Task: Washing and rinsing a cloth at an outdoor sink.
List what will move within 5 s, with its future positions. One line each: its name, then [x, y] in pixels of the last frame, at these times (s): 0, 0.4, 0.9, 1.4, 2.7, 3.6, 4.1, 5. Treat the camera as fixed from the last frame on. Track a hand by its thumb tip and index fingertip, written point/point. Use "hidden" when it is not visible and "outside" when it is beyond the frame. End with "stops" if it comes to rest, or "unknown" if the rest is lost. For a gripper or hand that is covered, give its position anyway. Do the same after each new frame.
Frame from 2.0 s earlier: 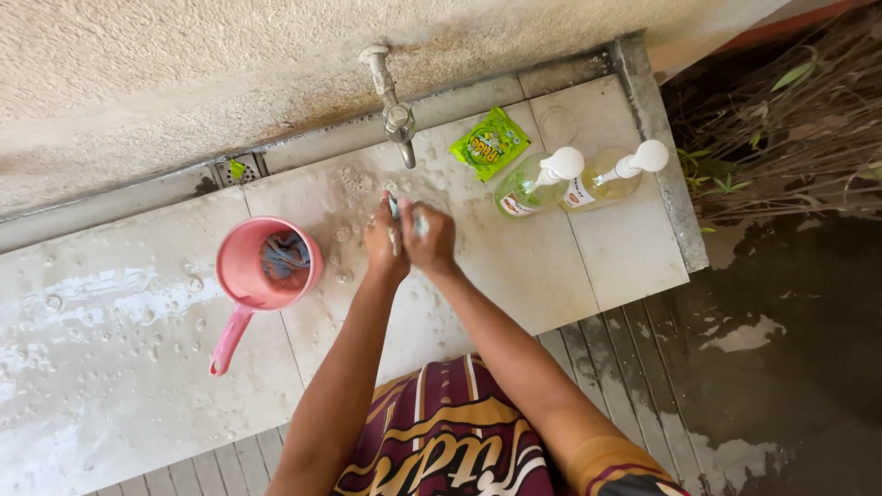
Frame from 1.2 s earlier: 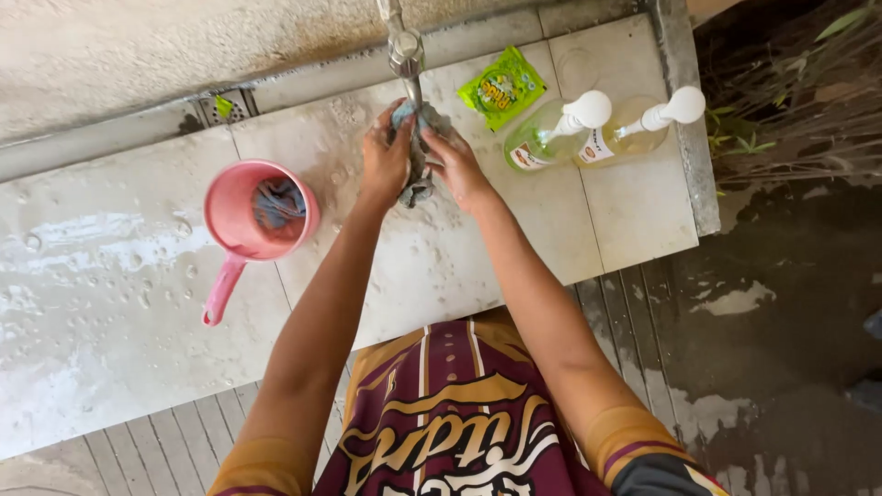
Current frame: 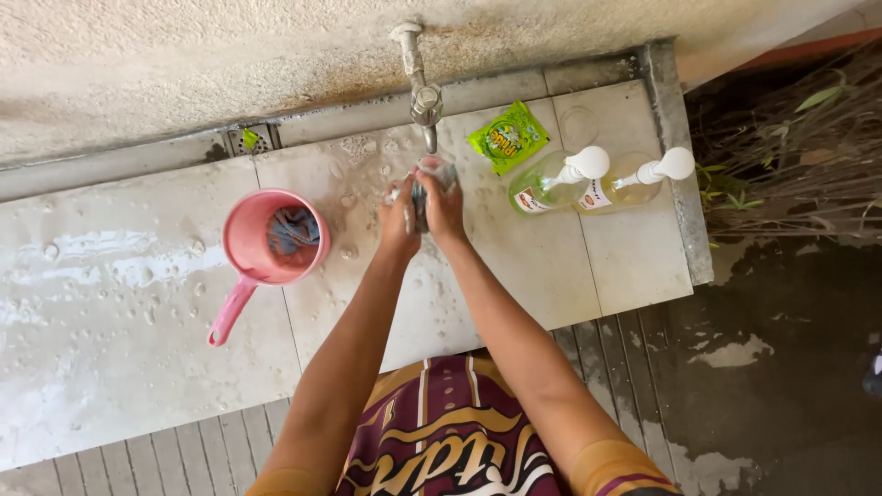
metal tap handle: [426, 101] [426, 101] [426, 101] [426, 101] [426, 101] [426, 101] [426, 101] [435, 121]
left hand: [406, 166]/[407, 172] [455, 197]/[451, 171] [410, 151]/[427, 179] [420, 158]/[399, 159] [420, 209]/[404, 202] [421, 187]/[428, 179] [418, 183]/[412, 181] [408, 158]/[440, 179]
right hand: [412, 172]/[419, 162] [409, 213]/[410, 192] [408, 210]/[411, 201] [423, 210]/[420, 164] [445, 176]/[439, 205] [412, 221]/[422, 225] [425, 236]/[429, 194] [429, 148]/[411, 120]

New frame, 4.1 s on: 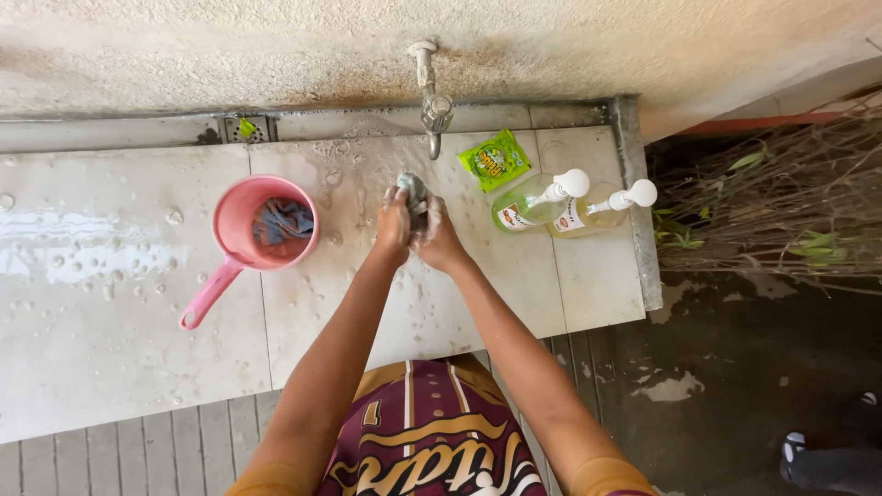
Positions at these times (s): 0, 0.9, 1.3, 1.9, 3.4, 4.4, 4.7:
small blue-grey cloth: [413, 198] [419, 195] [420, 186] [411, 178] [428, 191] [413, 203] [417, 192]
left hand: [407, 184]/[399, 183] [399, 159]/[429, 182] [433, 154]/[420, 176] [411, 143]/[408, 165] [422, 153]/[418, 167] [375, 170]/[405, 189] [426, 176]/[407, 182]
right hand: [408, 235]/[416, 195] [429, 145]/[414, 118] [420, 186]/[435, 153] [413, 153]/[418, 136] [466, 168]/[462, 162] [423, 198]/[423, 213] [432, 179]/[436, 185]

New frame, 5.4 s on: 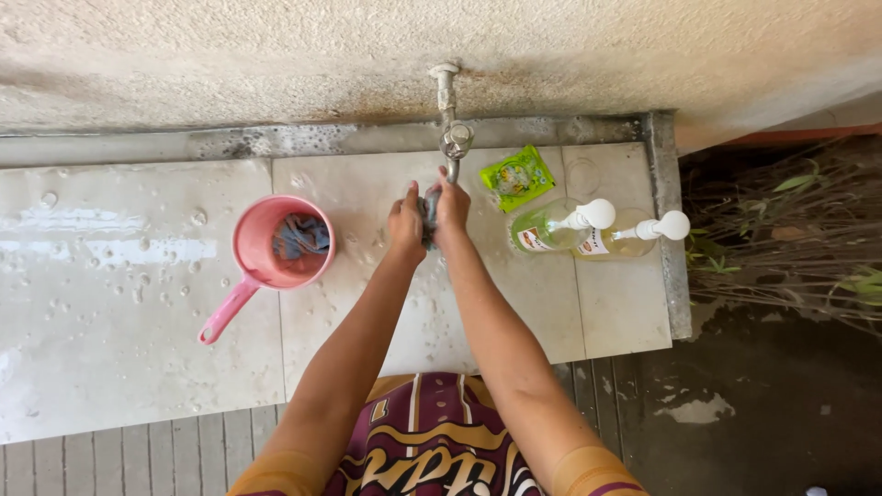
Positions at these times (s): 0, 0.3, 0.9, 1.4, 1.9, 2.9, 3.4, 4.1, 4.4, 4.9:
small blue-grey cloth: [429, 214] [434, 197] [428, 191] [436, 186] [433, 225] [431, 227] [431, 207] [431, 183] [444, 194] [435, 200]
left hand: [416, 180]/[418, 198] [439, 177]/[441, 194] [443, 178]/[438, 186] [440, 163]/[435, 168] [446, 184]/[427, 192] [445, 198]/[461, 213] [415, 155]/[429, 183] [454, 183]/[437, 173] [449, 188]/[450, 176] [436, 186]/[433, 195]
right hand: [441, 169]/[437, 181] [444, 174]/[435, 182] [441, 171]/[439, 170] [444, 209]/[451, 182] [441, 177]/[429, 180] [419, 226]/[415, 216] [420, 226]/[423, 226] [466, 187]/[456, 211] [455, 184]/[444, 206] [444, 183]/[446, 175]

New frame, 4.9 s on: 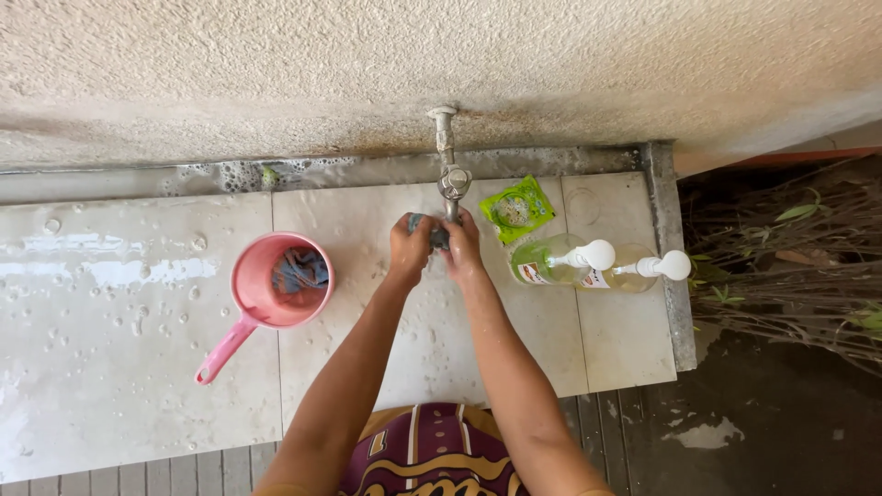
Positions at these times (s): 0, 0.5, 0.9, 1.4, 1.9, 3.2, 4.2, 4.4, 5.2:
small blue-grey cloth: [433, 231] [432, 221] [427, 224] [441, 215] [431, 217] hidden [391, 232] [387, 235] [395, 232]
left hand: [434, 218]/[431, 226] [421, 206]/[426, 220] [433, 202]/[427, 225] [446, 214]/[424, 207] [435, 205]/[428, 216] [404, 191]/[418, 218] [385, 224]/[369, 212] [356, 221]/[361, 217] [391, 210]/[391, 213]
right hand: [441, 214]/[443, 206] [463, 195]/[435, 218] [464, 196]/[442, 214] [437, 245]/[438, 231] [447, 213]/[442, 219] [408, 236]/[415, 216] [412, 213]/[395, 202] [415, 212]/[395, 204] [404, 206]/[404, 202]

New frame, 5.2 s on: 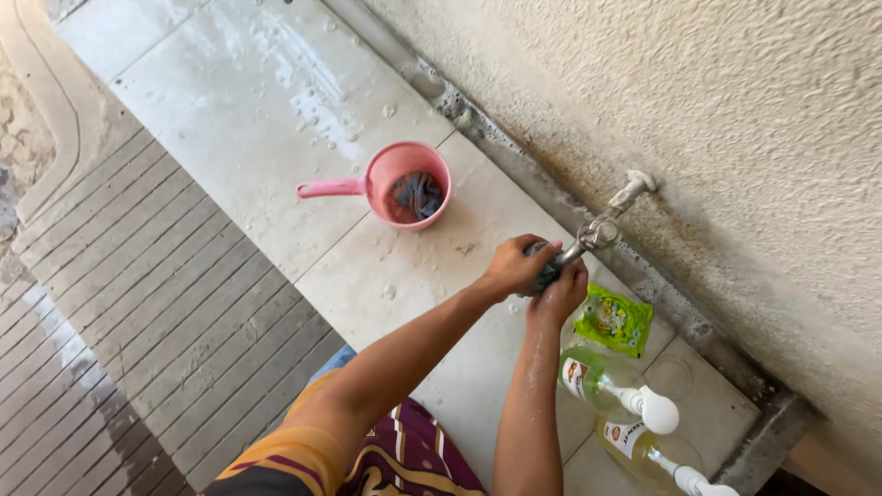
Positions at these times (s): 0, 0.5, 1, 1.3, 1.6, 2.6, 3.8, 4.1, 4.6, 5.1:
small blue-grey cloth: [543, 265] [544, 260] [543, 252] [536, 251] [527, 239] [534, 225] [530, 253] [510, 264] [524, 254] [537, 245]
left hand: [561, 248]/[551, 250] [541, 227]/[542, 257] [560, 261]/[542, 237] [520, 259]/[532, 233] [552, 226]/[534, 225] [549, 203]/[540, 237] [547, 241]/[536, 234] [545, 236]/[554, 259] [548, 245]/[544, 248] [556, 236]/[548, 237]
right hand: [570, 254]/[571, 252] [573, 249]/[560, 250] [557, 262]/[551, 259] [559, 254]/[562, 248] [549, 248]/[542, 249] [563, 250]/[557, 248] [550, 259]/[537, 254] [515, 259]/[519, 246] [504, 265]/[507, 258] [533, 253]/[548, 250]

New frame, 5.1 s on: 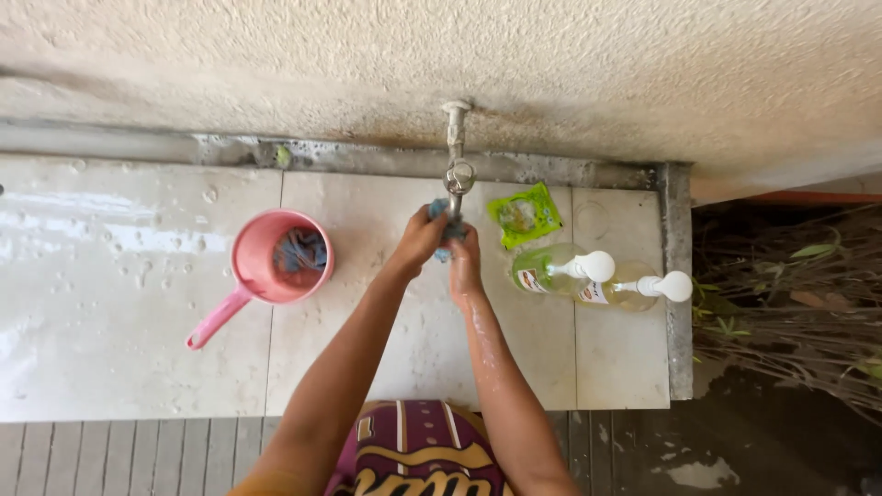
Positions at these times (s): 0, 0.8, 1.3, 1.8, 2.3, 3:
small blue-grey cloth: [444, 226] [436, 218] [423, 227] [449, 237] [439, 254] [439, 334]
left hand: [452, 210]/[448, 210] [450, 204]/[449, 212] [408, 201]/[421, 218] [444, 213]/[439, 211] [450, 242]/[441, 218] [465, 323]/[462, 329]
right hand: [445, 237]/[455, 223] [446, 223]/[438, 234] [442, 216]/[436, 238] [450, 204]/[481, 149] [436, 174]/[461, 170] [429, 335]/[425, 310]

